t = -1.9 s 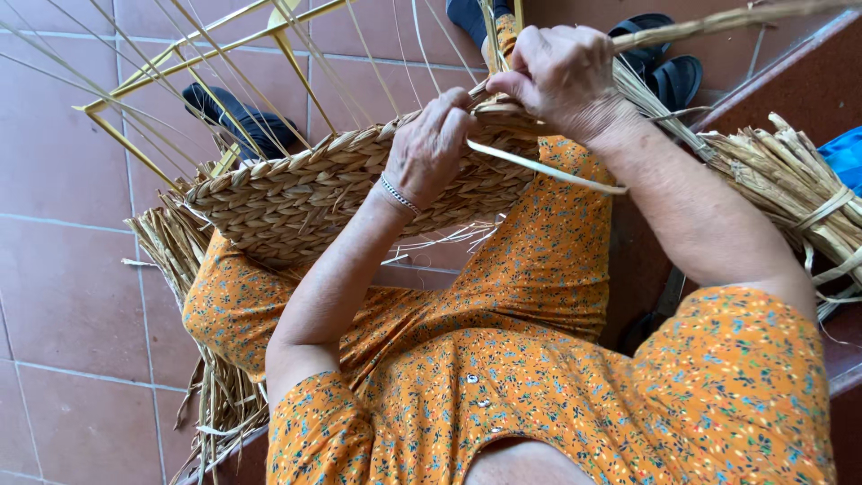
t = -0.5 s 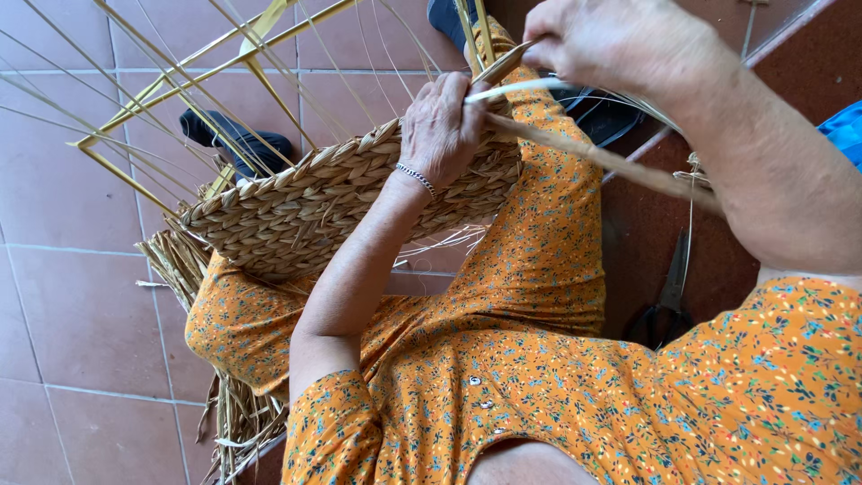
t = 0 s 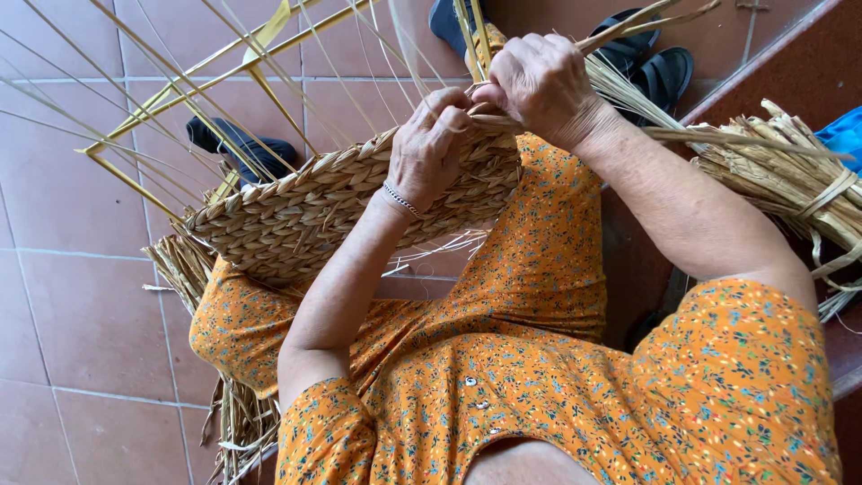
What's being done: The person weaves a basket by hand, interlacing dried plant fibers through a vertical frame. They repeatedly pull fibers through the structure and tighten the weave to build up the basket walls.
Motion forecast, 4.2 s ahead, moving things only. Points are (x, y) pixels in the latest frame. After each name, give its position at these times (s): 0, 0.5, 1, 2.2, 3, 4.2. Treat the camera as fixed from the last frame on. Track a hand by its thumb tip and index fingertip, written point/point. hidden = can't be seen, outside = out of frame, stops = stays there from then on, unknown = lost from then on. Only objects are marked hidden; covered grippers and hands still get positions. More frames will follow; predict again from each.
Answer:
long tan dried fiber strand: (700, 136) (520, 128) (492, 24) (521, 87) (384, 153) (451, 92)
pale dried fiber strand: (633, 24) (633, 50) (635, 30) hidden hidden (479, 270)
left hand: (463, 122)/(462, 118) (459, 88)/(440, 51) (476, 86)/(463, 49) (497, 103)/(492, 68) (443, 123)/(457, 110) (461, 166)/(431, 108)
right hand: (474, 95)/(506, 77) (520, 148)/(547, 114) (516, 26)/(525, 13) (527, 78)/(521, 79) (509, 86)/(504, 84) (491, 71)/(499, 45)

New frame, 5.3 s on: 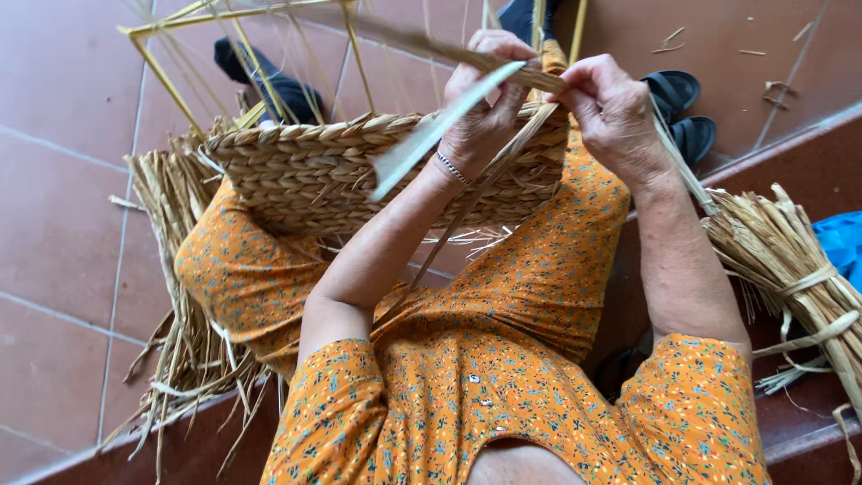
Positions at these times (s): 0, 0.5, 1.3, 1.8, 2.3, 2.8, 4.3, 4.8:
woven basket on yellow metal frame: (377, 155) (375, 150) (376, 147) (380, 149) (375, 149) (377, 147) (385, 166) (406, 141)
long tan dried fiber strand: (465, 57) (360, 102) (411, 78) (344, 69) (323, 76) (330, 79) hidden hidden
pale dried fiber strand: (465, 209) (483, 222) (431, 193) (399, 175) (466, 162) (471, 144) (408, 171) (407, 191)
left hand: (525, 69)/(525, 55) (484, 142)/(482, 100) (484, 102)/(472, 62) (488, 125)/(500, 122) (437, 128)/(441, 122) (433, 160)/(433, 157) (403, 189)/(400, 177) (160, 220)/(165, 215)
right hand: (562, 86)/(567, 77) (542, 98)/(538, 93) (531, 97)/(525, 86) (521, 91)/(521, 78) (507, 85)/(517, 92) (500, 87)/(494, 85) (503, 94)/(499, 91) (516, 87)/(526, 76)

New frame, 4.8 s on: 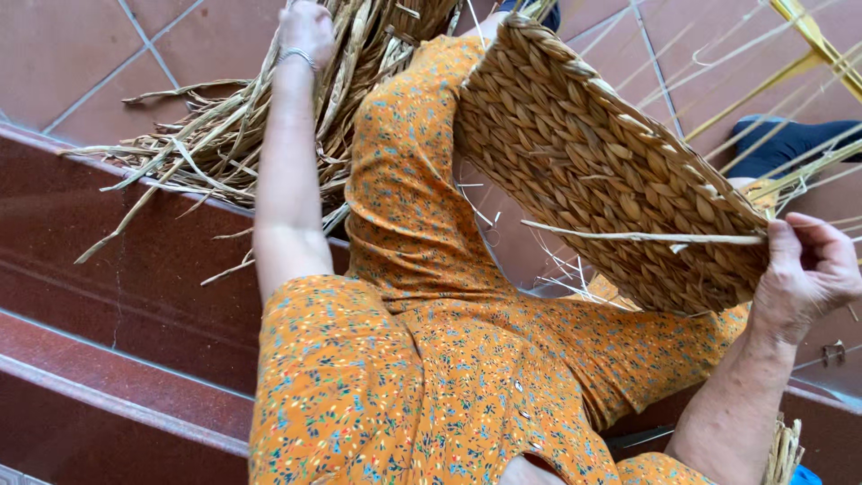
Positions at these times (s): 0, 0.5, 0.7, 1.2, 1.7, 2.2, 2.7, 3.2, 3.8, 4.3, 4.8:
woven basket on yellow metal frame: (620, 162) (623, 161) (611, 167) (640, 184) (650, 190) (650, 190) (637, 173) (635, 168) stops
pale dried fiber strand: (646, 237) (645, 236) (641, 238) (764, 290) (764, 290) (764, 290) (854, 295) (858, 293) (796, 271) (725, 217) (705, 228)
slender dried fiber strand: hidden (311, 4) outside (622, 153) (662, 174) (660, 188) (642, 163) (654, 163) (647, 144) (646, 152) (786, 131)
left hand: (336, 8)/(341, 5) (353, 6)/outside outside (717, 237)/(749, 220) (642, 152)/(635, 136) (726, 91)/(726, 79) (752, 218)/(767, 213) (761, 227)/(766, 218) (667, 228)/(680, 215) (757, 208)/(794, 212) (747, 173)/(743, 180)
right hand: (776, 224)/(795, 226) (779, 238)/(790, 231) (776, 238)/(788, 228) (781, 280)/(791, 263) (768, 300)/(767, 310) (719, 272)/(729, 271) (782, 240)/(796, 247) (778, 249)/(791, 251) (794, 215)/(807, 213) (763, 222)/(781, 217) (787, 220)/(797, 217)

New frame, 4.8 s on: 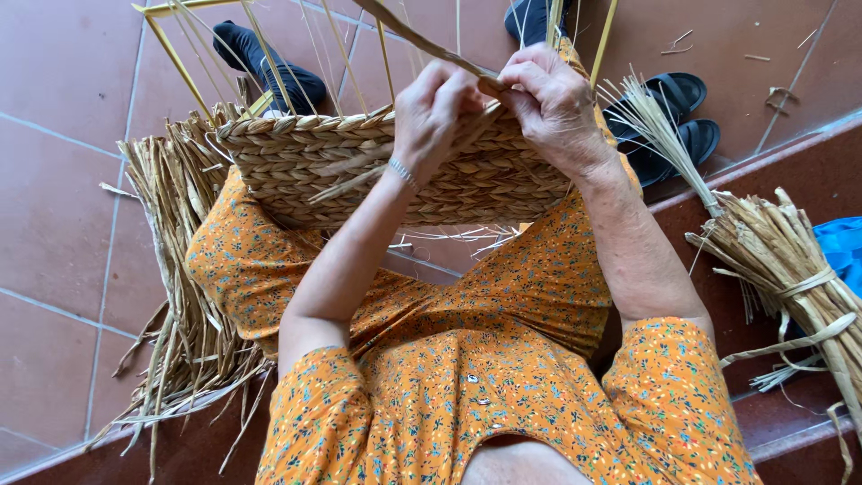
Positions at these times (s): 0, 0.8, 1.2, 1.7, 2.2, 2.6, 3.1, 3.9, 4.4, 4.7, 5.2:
woven basket on yellow metal frame: (401, 145) (399, 154) (415, 143) (420, 138) (418, 137) (406, 148) (394, 153) (402, 144) stops
pale dried fiber strand: (370, 175) (429, 196) (431, 189) (428, 194) (430, 198) (413, 199) (413, 197) (460, 154) hidden hidden hidden
slender dried fiber strand: (424, 43) (320, 145) (409, 92) (435, 85) (431, 87) (412, 96) (335, 106) (373, 92) (415, 96) (372, 84) (373, 37)
long thick dried fiber strand: hidden hidden hidden (174, 211) (154, 199) (137, 178) (323, 158) (340, 127) (323, 136) (333, 145) (330, 161)
left hand: (461, 79)/(468, 84) (406, 121)/(401, 116) unknown
right hand: (501, 89)/(501, 82) (494, 79)/(491, 71) (524, 80)/(525, 72) (534, 83)/(536, 74) (533, 86)/(534, 76) (510, 84)/(511, 76) (499, 104)/(500, 98) (487, 71)/(493, 47) (480, 132)/(466, 90) (476, 85)/(477, 80) (474, 88)/(470, 82)

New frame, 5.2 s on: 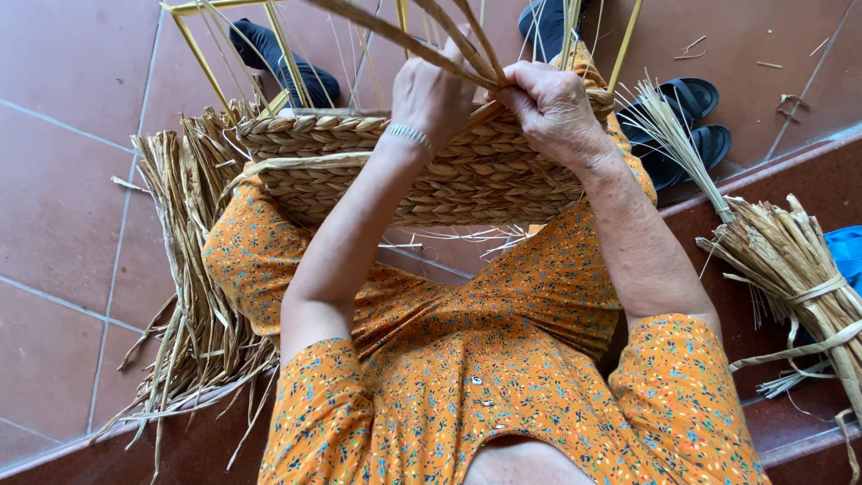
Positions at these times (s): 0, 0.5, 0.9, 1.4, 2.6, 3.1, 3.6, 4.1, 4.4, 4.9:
slender dried fiber strand: (397, 36) (401, 74) hidden hidden (388, 89) hidden hidden hidden hidden hidden
long thick dried fiber strand: (350, 159) (340, 196) (338, 190) (356, 186) (337, 189) (239, 138) (336, 33) (314, 56) (300, 113) (316, 120)
left hand: (474, 63)/(464, 51) (441, 137)/(470, 129) (415, 106)/(418, 69) (381, 148)/(372, 122) (431, 179)/(425, 154) (387, 121)/(393, 119) (459, 63)/(445, 55) (471, 165)/(467, 152) (404, 121)/(401, 93) (442, 181)/(424, 139)
right hand: (496, 89)/(492, 83) (483, 85)/(485, 80) (480, 101)/(483, 101) (492, 86)/(490, 88) (479, 86)/(467, 85) (472, 110)/(468, 91) (479, 117)/(477, 94) (459, 94)/(467, 81) (456, 110)/(463, 104) (453, 81)/(445, 70)

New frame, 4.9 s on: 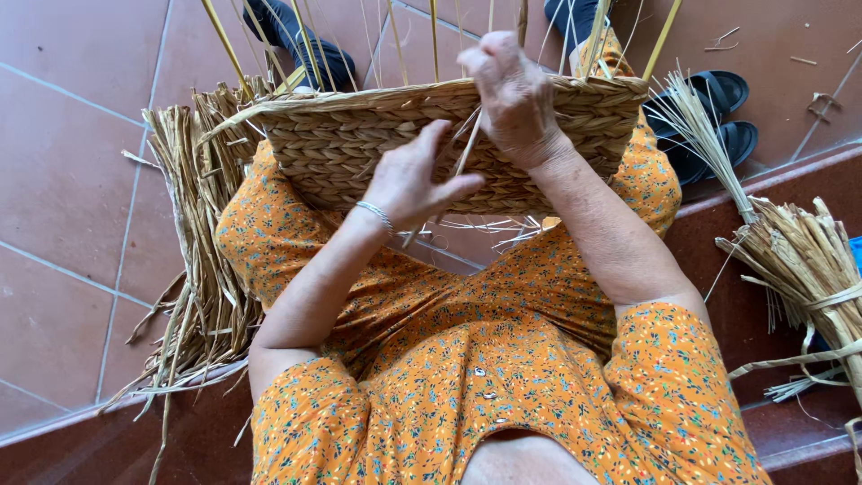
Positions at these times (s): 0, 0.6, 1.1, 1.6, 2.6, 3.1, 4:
long thick dried fiber strand: (337, 100) (322, 101) (334, 130) (328, 156) (444, 10) (443, 3) outside
left hand: (462, 169)/(446, 124) (432, 104)/(442, 83) (432, 83)/(443, 87) (402, 98)/(412, 74) (428, 48)/(435, 26) (430, 44)/(418, 31) (404, 69)/(405, 58)
right hand: (481, 64)/(473, 52) (476, 81)/(475, 72) (478, 76)/(470, 64) (464, 72)/(470, 66) (472, 44)/(468, 22) (451, 88)/(448, 65) outside

